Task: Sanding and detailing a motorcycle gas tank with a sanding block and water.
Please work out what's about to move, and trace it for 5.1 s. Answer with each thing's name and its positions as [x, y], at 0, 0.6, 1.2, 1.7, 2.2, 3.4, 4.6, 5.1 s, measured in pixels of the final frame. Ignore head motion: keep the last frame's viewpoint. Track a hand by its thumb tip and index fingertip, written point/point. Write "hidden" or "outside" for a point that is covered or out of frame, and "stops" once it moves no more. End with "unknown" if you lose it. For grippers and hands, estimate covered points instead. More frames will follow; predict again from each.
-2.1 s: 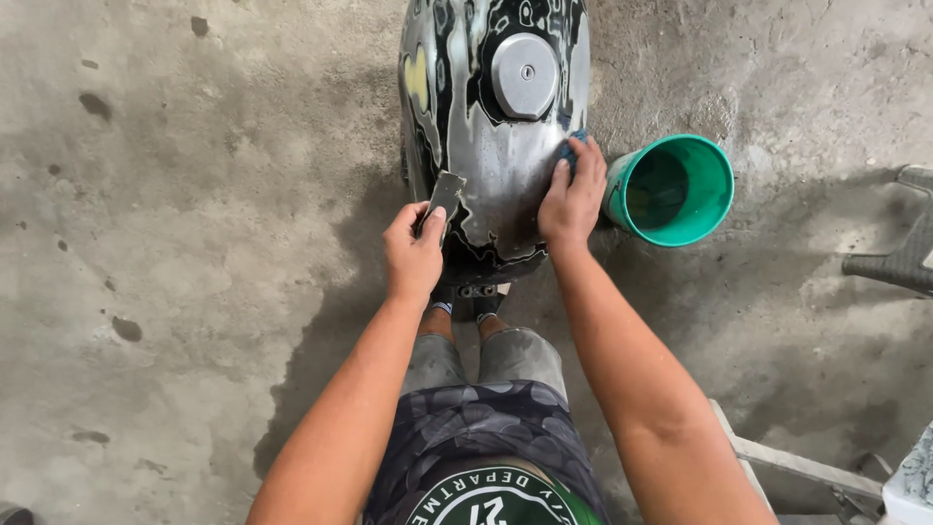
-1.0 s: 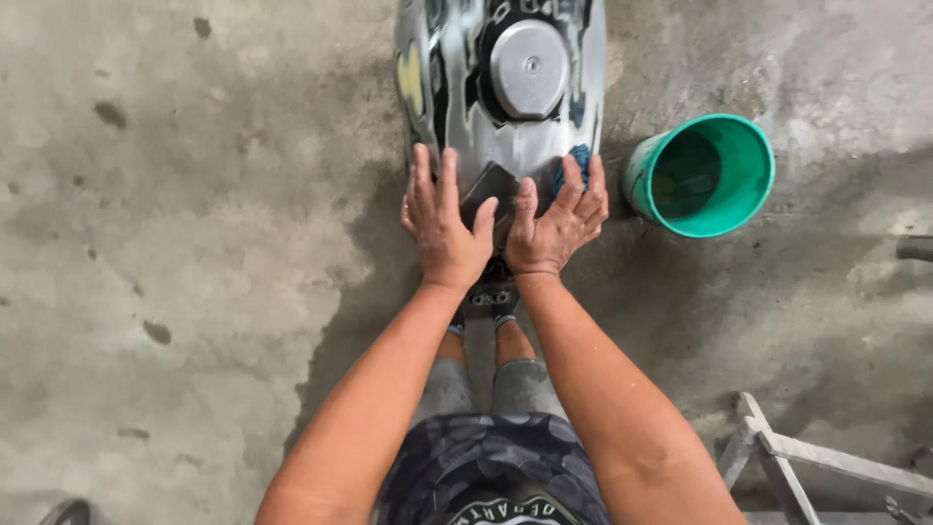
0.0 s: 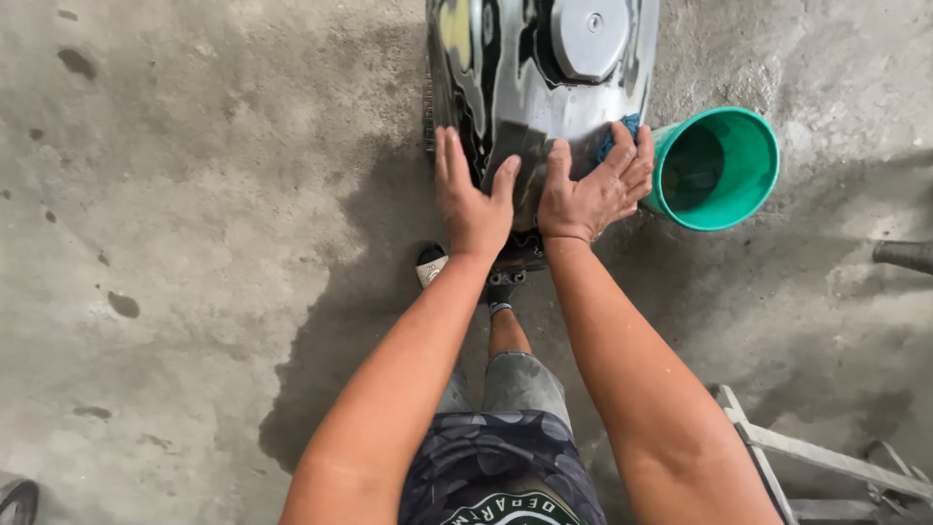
dark sanding block with sandpaper: [512, 155] [508, 204] [525, 159] [506, 132] [503, 169] [494, 108] [501, 161] [494, 99]
blue cloth: [620, 137] [618, 142] [624, 130] [573, 116] [571, 115] [568, 107] [586, 110] [583, 111]
left hand: [517, 163]/[453, 128] [512, 202]/[448, 169] [520, 161]/[453, 128] [511, 148]/[447, 120] [508, 178]/[448, 151] [497, 128]/[434, 105] [499, 161]/[438, 132] [497, 125]/[435, 99]
right hand: [560, 144]/[618, 126] [563, 136]/[615, 124] [579, 133]/[619, 118] [552, 144]/[565, 117] [542, 145]/[565, 112] [536, 140]/[560, 106] [544, 132]/[576, 107] [545, 135]/[574, 110]

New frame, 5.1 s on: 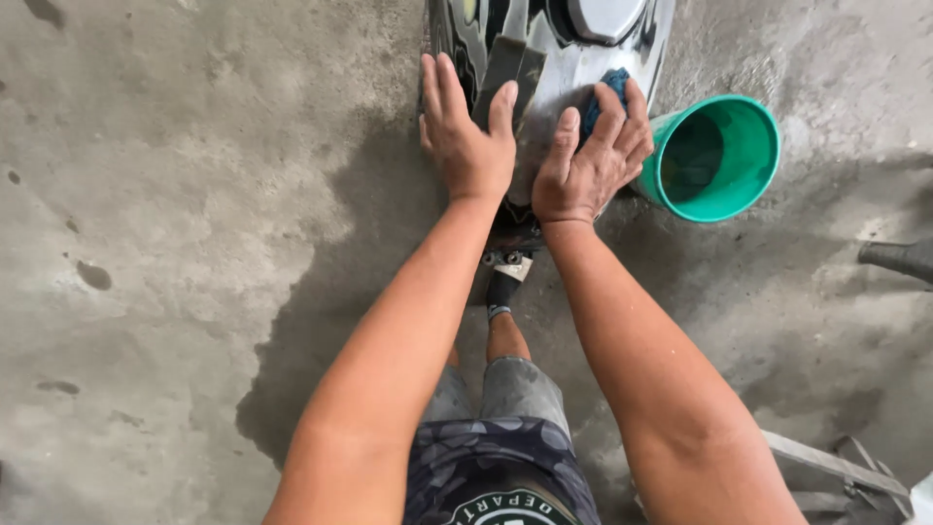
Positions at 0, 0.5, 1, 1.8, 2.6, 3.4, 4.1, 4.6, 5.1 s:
dark sanding block with sandpaper: [510, 76] [515, 147] [507, 185] [510, 154] [508, 136] [505, 88] [501, 171] [509, 134] [478, 155]
blue cloth: [608, 95] [609, 96] [606, 92] [583, 90] [582, 91] [580, 87] [580, 90] [599, 46] [601, 49]
left hand: [512, 104]/[445, 72] [516, 157]/[452, 122] [516, 184]/[452, 147] [515, 163]/[452, 131] [513, 142]/[451, 109] [511, 103]/[448, 73] [501, 176]/[443, 144] [509, 141]/[462, 102] [483, 153]/[467, 145]
right hand: [565, 119]/[597, 93] [566, 117]/[598, 91] [564, 116]/[595, 90] [549, 122]/[570, 89] [548, 128]/[567, 90] [546, 129]/[570, 90] [542, 131]/[565, 89] [550, 84]/[580, 44] [558, 81]/[582, 47]

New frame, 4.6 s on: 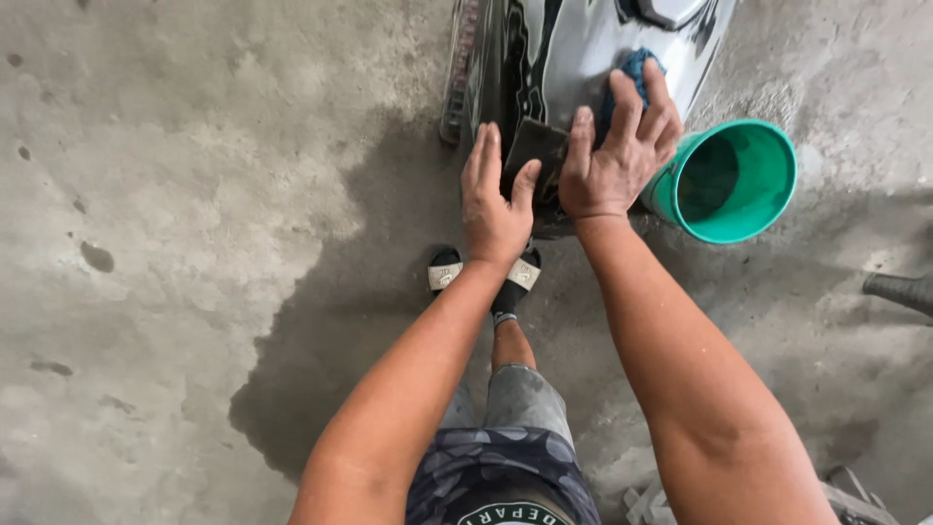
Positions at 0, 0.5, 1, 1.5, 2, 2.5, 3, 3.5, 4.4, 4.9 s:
dark sanding block with sandpaper: [535, 155] [503, 172] [534, 159] [537, 76] [544, 91] [535, 155] [528, 158] [537, 90] [531, 74] [531, 64]
blue cloth: [631, 77] [634, 80] [625, 79] [620, 85] [604, 80] [606, 75] [597, 88] stops
left hand: [535, 161]/[491, 120] [508, 171]/[492, 162] [548, 158]/[491, 113] [543, 94]/[483, 61] [545, 104]/[495, 69] [542, 152]/[489, 110] [538, 151]/[486, 112] [540, 97]/[488, 57] [538, 80]/[487, 44] [534, 68]/[488, 35]
right hand: [580, 110]/[613, 74] [589, 108]/[615, 77] [586, 114]/[612, 82] [576, 119]/[604, 86] [564, 123]/[583, 86] [559, 126]/[585, 85] [566, 128]/[584, 87] [566, 128]/[581, 90] [563, 132]/[580, 95] [562, 135]/[579, 98]

